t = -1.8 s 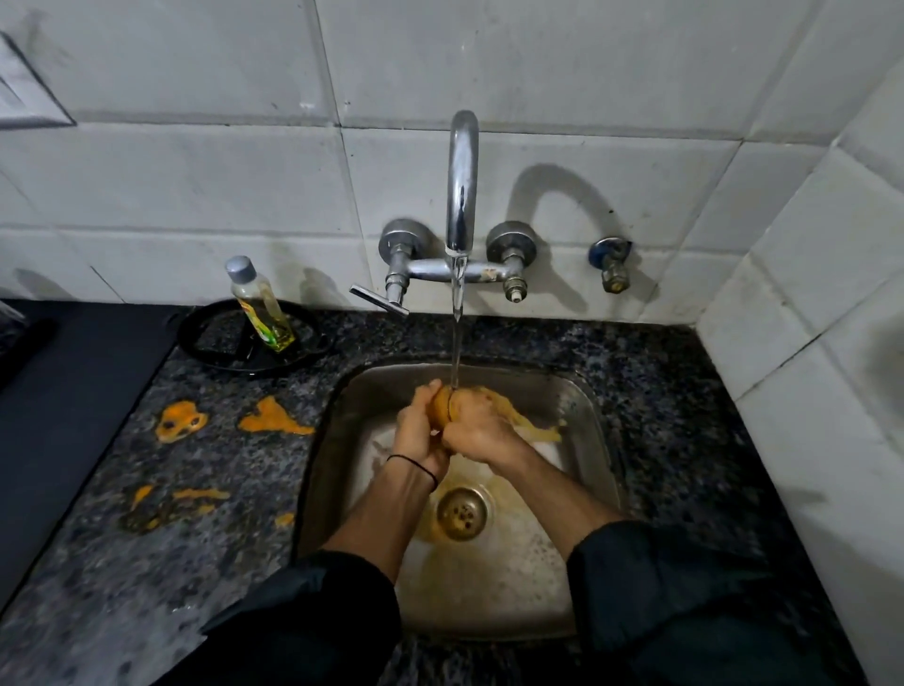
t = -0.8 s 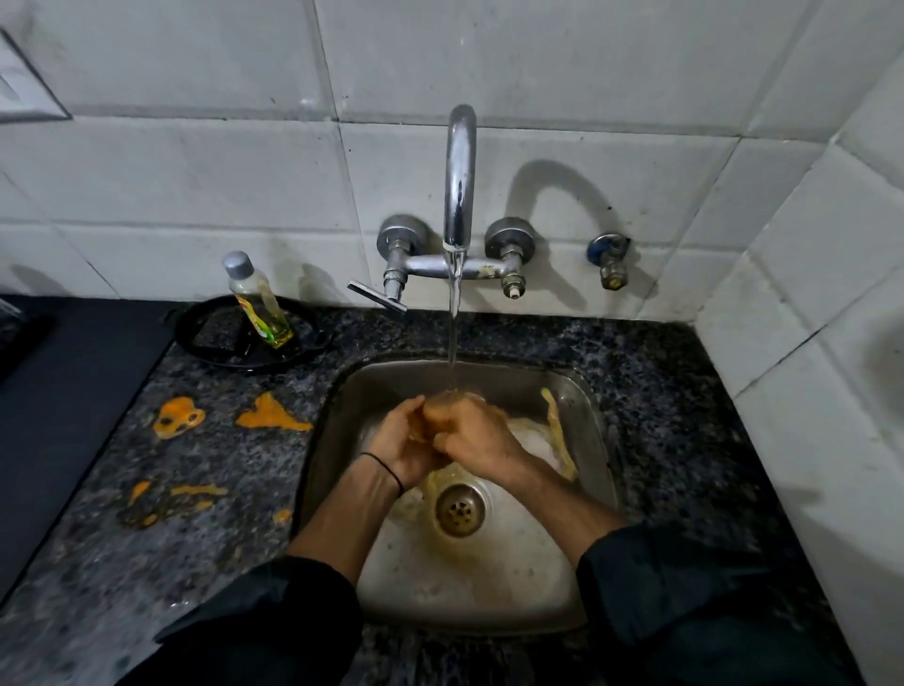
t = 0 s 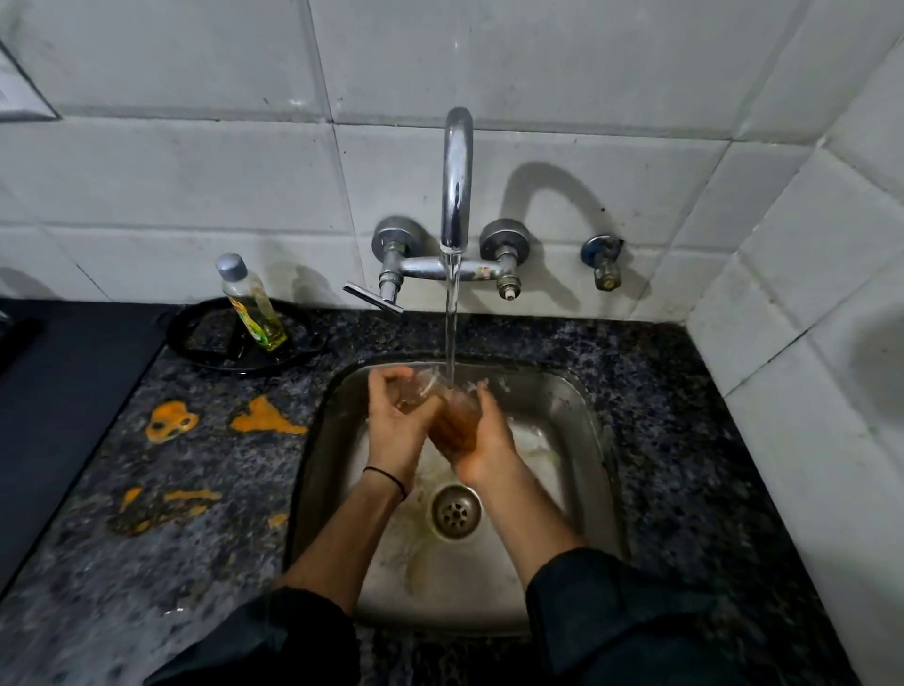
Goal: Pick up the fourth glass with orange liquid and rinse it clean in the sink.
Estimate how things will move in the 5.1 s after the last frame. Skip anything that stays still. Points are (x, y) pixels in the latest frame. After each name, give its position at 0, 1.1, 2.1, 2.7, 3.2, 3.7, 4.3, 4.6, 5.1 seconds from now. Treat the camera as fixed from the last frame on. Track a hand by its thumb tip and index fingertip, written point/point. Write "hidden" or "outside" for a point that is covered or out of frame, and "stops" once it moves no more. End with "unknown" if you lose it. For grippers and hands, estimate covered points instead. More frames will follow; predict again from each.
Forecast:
small clear drinking glass: (441, 406) (439, 390) (440, 397) (438, 409) (432, 403) (436, 392) (456, 398) (447, 425) (439, 417)
left hand: (440, 402)/(415, 378) (419, 382)/(449, 393) (431, 379)/(422, 378) (413, 397)/(443, 397) (413, 382)/(445, 389) (401, 370)/(449, 389) (469, 401)/(461, 378) (467, 420)/(478, 429) (472, 429)/(469, 415)
right hand: (469, 381)/(435, 395) (428, 415)/(419, 400) (440, 398)/(428, 380) (423, 404)/(417, 420) (422, 391)/(418, 409) (430, 421)/(407, 410) (485, 370)/(464, 384) (433, 369)/(439, 381) (423, 363)/(435, 381)

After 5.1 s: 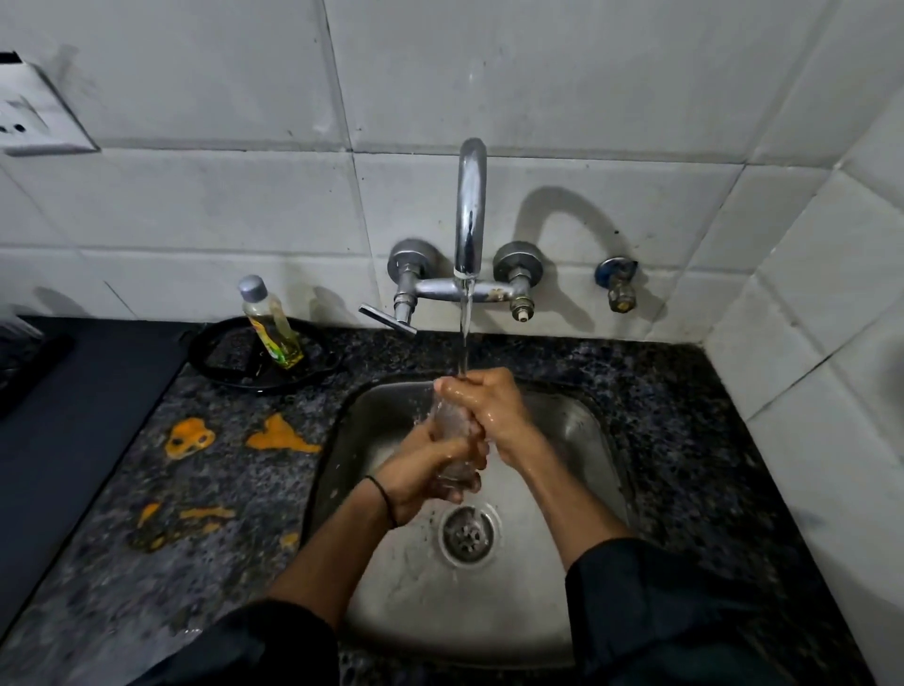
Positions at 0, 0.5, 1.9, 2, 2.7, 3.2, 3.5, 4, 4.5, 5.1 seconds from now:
small clear drinking glass: (452, 438) (446, 427) (444, 420) (454, 408) (443, 411) (450, 423) (462, 415) (448, 441) (465, 424) (452, 423)
left hand: (484, 452)/(482, 437) (469, 429)/(445, 401) (475, 446)/(473, 432) (479, 436)/(459, 397) (438, 426)/(454, 384) (447, 403)/(448, 397) (484, 423)/(464, 381) (435, 400)/(466, 408) (440, 392)/(482, 402) (446, 408)/(470, 407)
right hand: (436, 384)/(447, 403) (416, 393)/(439, 409) (437, 368)/(454, 407) (439, 363)/(452, 401) (489, 423)/(433, 418) (451, 445)/(432, 420) (491, 407)/(462, 417) (443, 381)/(440, 399) (508, 357)/(482, 383) (441, 431)/(437, 433)

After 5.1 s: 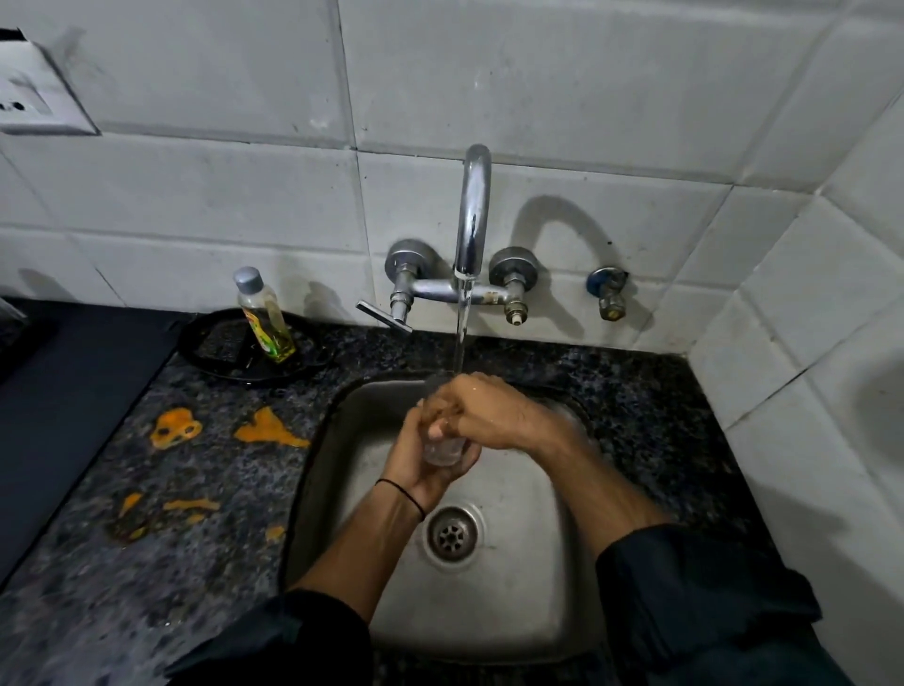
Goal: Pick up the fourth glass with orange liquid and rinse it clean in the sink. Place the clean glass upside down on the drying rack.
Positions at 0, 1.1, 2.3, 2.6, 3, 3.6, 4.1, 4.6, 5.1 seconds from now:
small clear drinking glass: (444, 421) (445, 390) (451, 421) (456, 427) (449, 436) (242, 390) outside outside outside
left hand: (438, 407)/(461, 407) (409, 327)/(394, 284) (486, 427)/(463, 390) (448, 406)/(434, 368) (385, 440)/(394, 429) (178, 421)/(195, 412) outside outside outside
right hand: (432, 429)/(428, 431) (446, 412)/(440, 410) (418, 454)/(432, 415) (421, 446)/(445, 412) (412, 462)/(445, 422) (230, 392)/(231, 400) outside outside outside

